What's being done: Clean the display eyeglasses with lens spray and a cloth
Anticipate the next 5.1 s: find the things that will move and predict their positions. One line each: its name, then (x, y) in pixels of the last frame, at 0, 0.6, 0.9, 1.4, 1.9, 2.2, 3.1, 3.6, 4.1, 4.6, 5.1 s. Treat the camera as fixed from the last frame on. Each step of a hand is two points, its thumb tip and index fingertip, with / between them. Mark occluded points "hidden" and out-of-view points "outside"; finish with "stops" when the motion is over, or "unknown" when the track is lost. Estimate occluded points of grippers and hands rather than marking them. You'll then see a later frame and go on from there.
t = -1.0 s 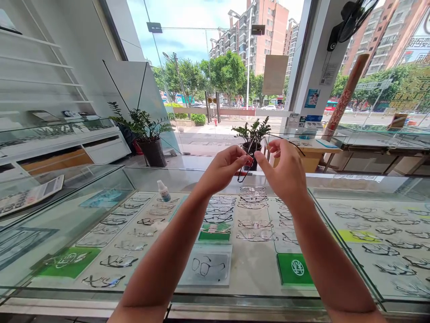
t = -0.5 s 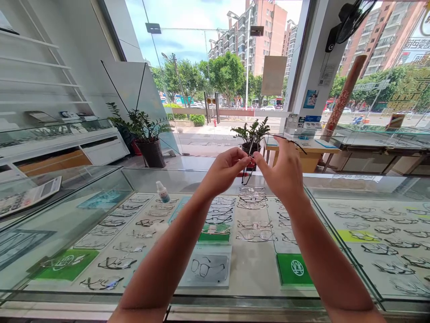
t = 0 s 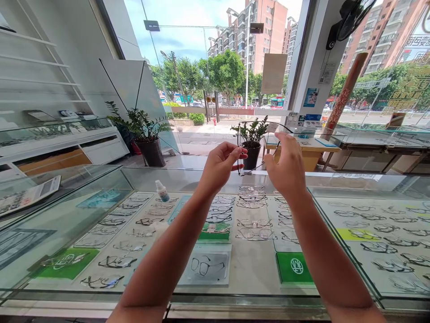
thin dark-framed eyeglasses: (245, 145) (232, 135) (243, 146) (249, 159) (270, 180) (268, 180) (258, 182) (246, 199) (242, 200) (252, 192) (258, 187)
small lens spray bottle: (162, 191) (162, 191) (162, 191) (162, 191) (162, 190) (162, 189) (221, 197) (227, 200) (226, 201) (232, 202) (185, 182)
left hand: (243, 149)/(240, 154) (226, 139)/(224, 144) (243, 147)/(239, 152) (246, 151)/(247, 153) (173, 183)/(151, 177) (175, 186)/(162, 184) (218, 179)/(225, 200) (229, 190)/(231, 202) (231, 190)/(231, 202) (237, 196)/(234, 208) (191, 185)/(187, 182)
right hand: (270, 154)/(271, 136) (257, 158)/(263, 154) (247, 161)/(249, 149) (249, 162)/(245, 154) (270, 181)/(267, 176) (269, 183)/(265, 179) (257, 187)/(251, 192) (246, 197)/(240, 206) (243, 201)/(237, 210) (253, 189)/(246, 195) (257, 186)/(250, 191)

